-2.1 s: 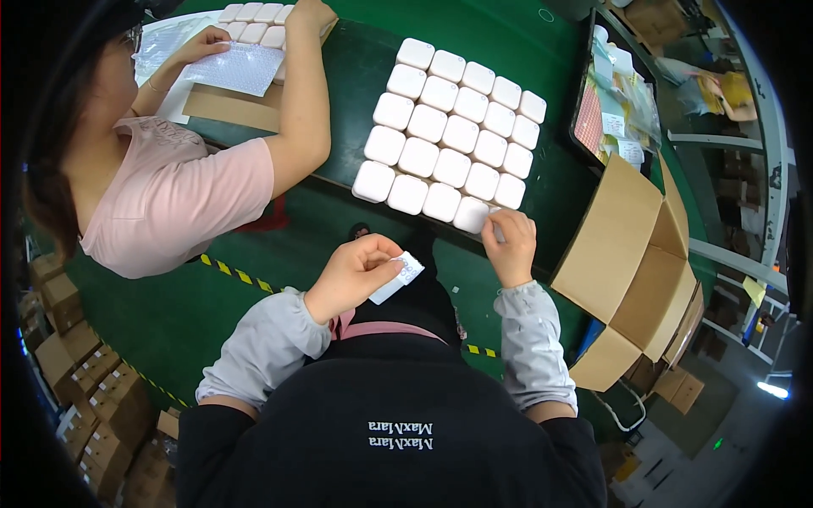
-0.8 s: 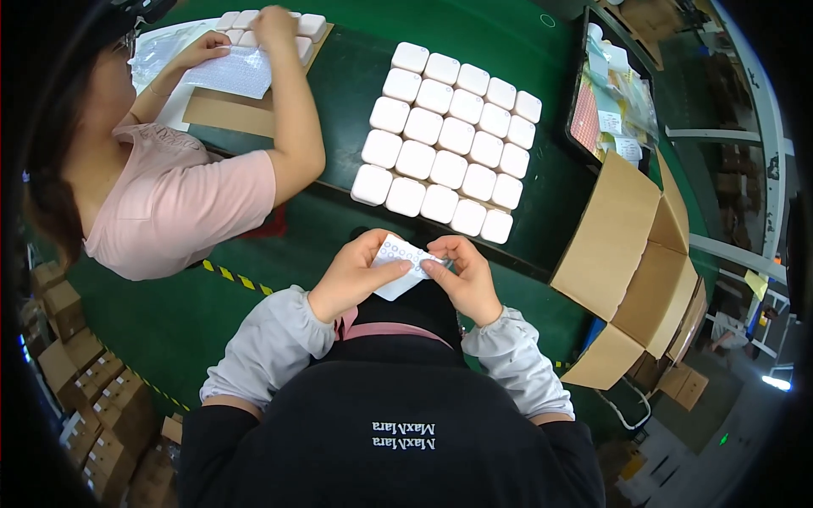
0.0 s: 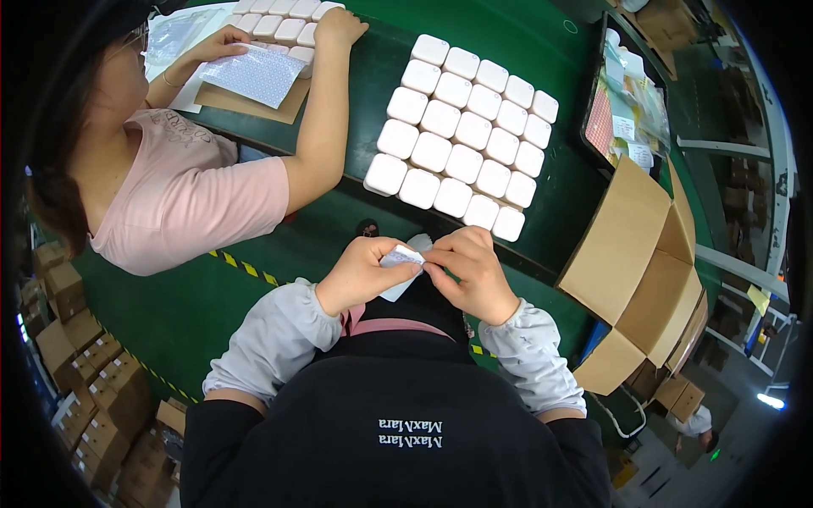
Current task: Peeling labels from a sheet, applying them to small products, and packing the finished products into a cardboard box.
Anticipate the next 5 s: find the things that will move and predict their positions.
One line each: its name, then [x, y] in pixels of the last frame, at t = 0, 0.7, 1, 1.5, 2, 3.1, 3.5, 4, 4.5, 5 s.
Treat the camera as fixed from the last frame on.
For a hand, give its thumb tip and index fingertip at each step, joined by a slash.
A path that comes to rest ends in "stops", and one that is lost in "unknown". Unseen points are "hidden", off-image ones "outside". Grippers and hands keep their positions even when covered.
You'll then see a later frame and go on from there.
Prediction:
white sheet of round labels: [401, 268] [398, 267] [394, 269] [393, 269] [392, 268] [398, 260] [394, 260] [385, 260] [378, 262] [368, 267]
right hand: [432, 269]/[432, 259] [470, 218]/[470, 215] [474, 195]/[475, 191] [473, 197]/[474, 194] [474, 198]/[474, 194] [426, 267]/[429, 239] [424, 260]/[427, 243] [421, 258]/[421, 248] [437, 207]/[437, 203] [441, 186]/[439, 181]

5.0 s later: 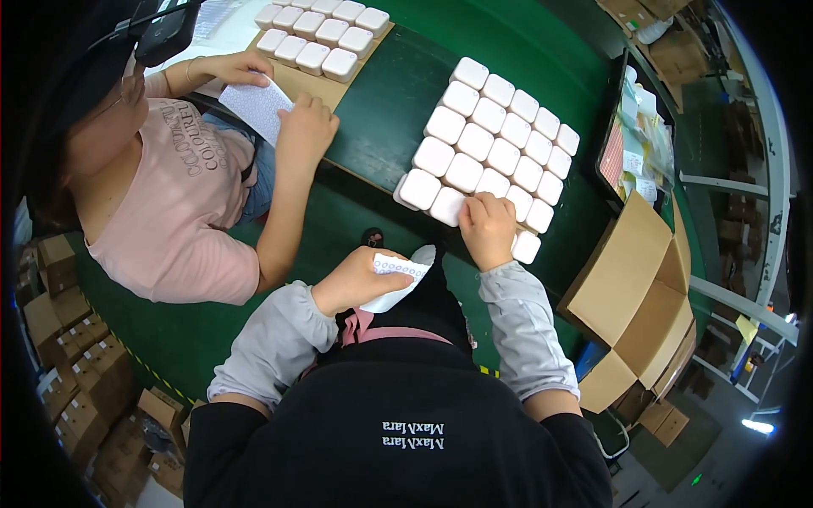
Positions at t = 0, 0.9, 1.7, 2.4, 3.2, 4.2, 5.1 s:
white sheet of round labels: [395, 278] [396, 274] [395, 275] [390, 275] [392, 249] [390, 262] [390, 250]
left hand: [412, 282]/[412, 274] [406, 270]/[416, 267] [394, 263]/[416, 261] [393, 266]/[411, 262] [419, 259]/[420, 243] [409, 273]/[408, 253] [401, 252]/[402, 236]
right hand: [467, 206]/[467, 201] [436, 273]/[440, 261] [430, 270]/[434, 260] [432, 268]/[432, 258] [437, 258]/[441, 252] [486, 173]/[486, 171] [473, 237]/[473, 230]

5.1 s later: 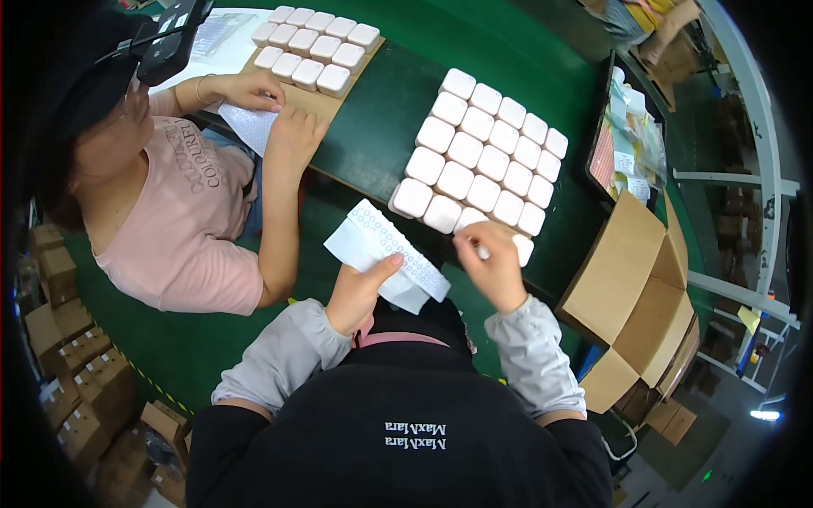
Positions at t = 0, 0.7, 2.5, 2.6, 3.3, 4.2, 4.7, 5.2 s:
white sheet of round labels: [386, 255] [396, 282] [402, 107] stops
cardboard tray of white square cases: [492, 161] [492, 161] [474, 163] stops
white square case: [522, 250] [522, 250] [522, 250] [522, 250] [522, 250] [534, 264] [527, 256] [519, 244]
left hand: [397, 257]/[397, 241] [405, 291]/[408, 272] [424, 112]/[422, 131] [425, 113]/[424, 131] [416, 111]/[417, 126] stops
right hand: [466, 240]/[466, 234] [437, 306]/[440, 291] [531, 185]/[526, 193] [532, 185]/[527, 193] [533, 224]/[545, 217] [533, 266]/[528, 254] [517, 255]/[527, 242] [524, 240]/[536, 242]

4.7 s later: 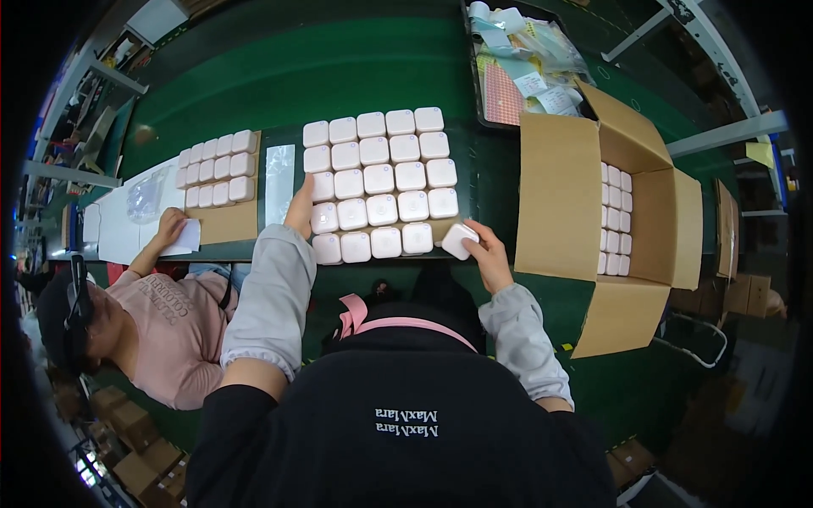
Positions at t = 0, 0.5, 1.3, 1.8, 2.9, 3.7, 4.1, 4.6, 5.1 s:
cardboard tray of white square cases: [379, 180] [381, 180] [383, 178] [385, 177] [383, 182] [399, 169] [423, 184] [435, 164] [445, 159]
white square case: [460, 240] [444, 234] [451, 226] [452, 226] [450, 233] [486, 262] [436, 313] [483, 281] [503, 244]
left hand: [311, 173]/[325, 177] [311, 173]/[326, 178] [312, 174]/[326, 181] [314, 174]/[330, 178] [309, 177]/[324, 185] [276, 145]/[322, 149] [321, 145]/[356, 152] [358, 142]/[371, 152] [375, 128]/[377, 142]
right hand: [462, 241]/[470, 223] [461, 224]/[475, 218] [418, 285]/[403, 275] [388, 286]/[369, 275] [441, 172]/[456, 176] [476, 174]/[482, 182] [496, 211]/[497, 211] [510, 173]/[523, 177] [502, 136]/[529, 160]

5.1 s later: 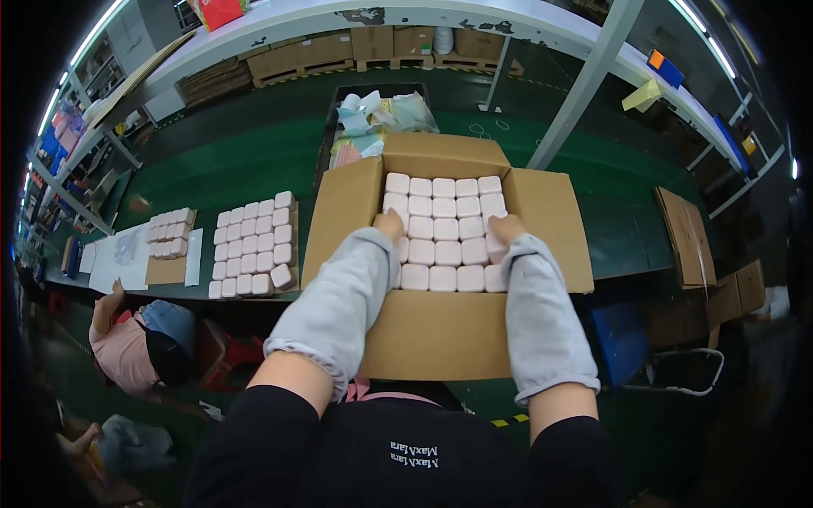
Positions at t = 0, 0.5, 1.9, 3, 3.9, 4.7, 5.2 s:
left hand: [394, 208]/[389, 219] [412, 221]/[396, 226] [323, 296]/[324, 295] [320, 328]/[314, 320] [263, 289]/[227, 275] [265, 293]/[230, 275] [258, 295]/[223, 280]
right hand: [485, 213]/[499, 227] [495, 234]/[496, 235] [505, 264]/[506, 254] [452, 235]/[450, 229] [304, 287]/[316, 263] [301, 288]/[314, 252] [299, 288]/[323, 252]

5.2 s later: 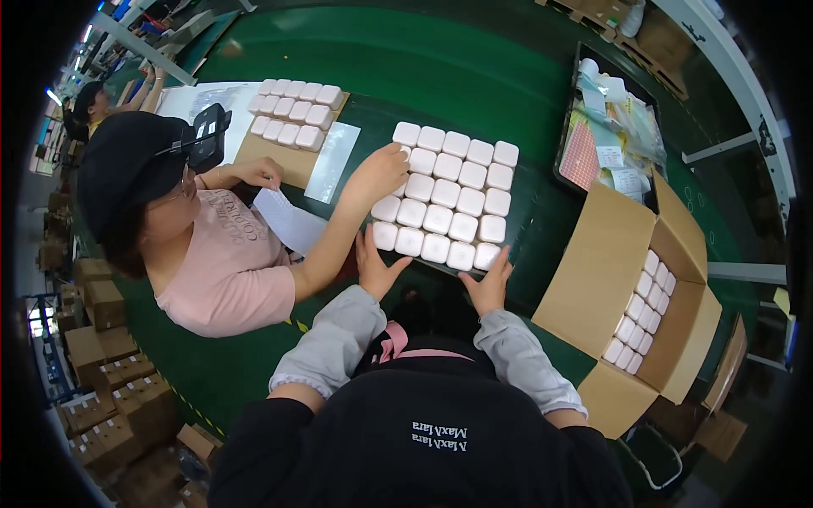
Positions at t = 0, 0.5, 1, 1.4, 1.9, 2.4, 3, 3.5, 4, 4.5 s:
white sheet of round labels: [332, 163] [332, 163] [332, 163] [332, 163] [377, 176] [412, 269] [423, 289] [440, 267] stops
left hand: [406, 260]/[367, 225] [398, 307]/[387, 291] [371, 332]/[367, 321] [363, 347]/[357, 338] [351, 344]/[347, 331] [375, 319]/[403, 273] [437, 326]/[436, 298] [465, 290]/[465, 266] [461, 273]/[460, 258] [452, 268]/[452, 253]
right hand: [462, 275]/[509, 248] [464, 301]/[472, 284] [439, 145]/[441, 134] [378, 134]/[379, 124] [375, 189]/[375, 196] [442, 322]/[434, 309] [469, 325]/[469, 320] [494, 281]/[494, 273] [487, 267]/[487, 260] [510, 200]/[509, 198]

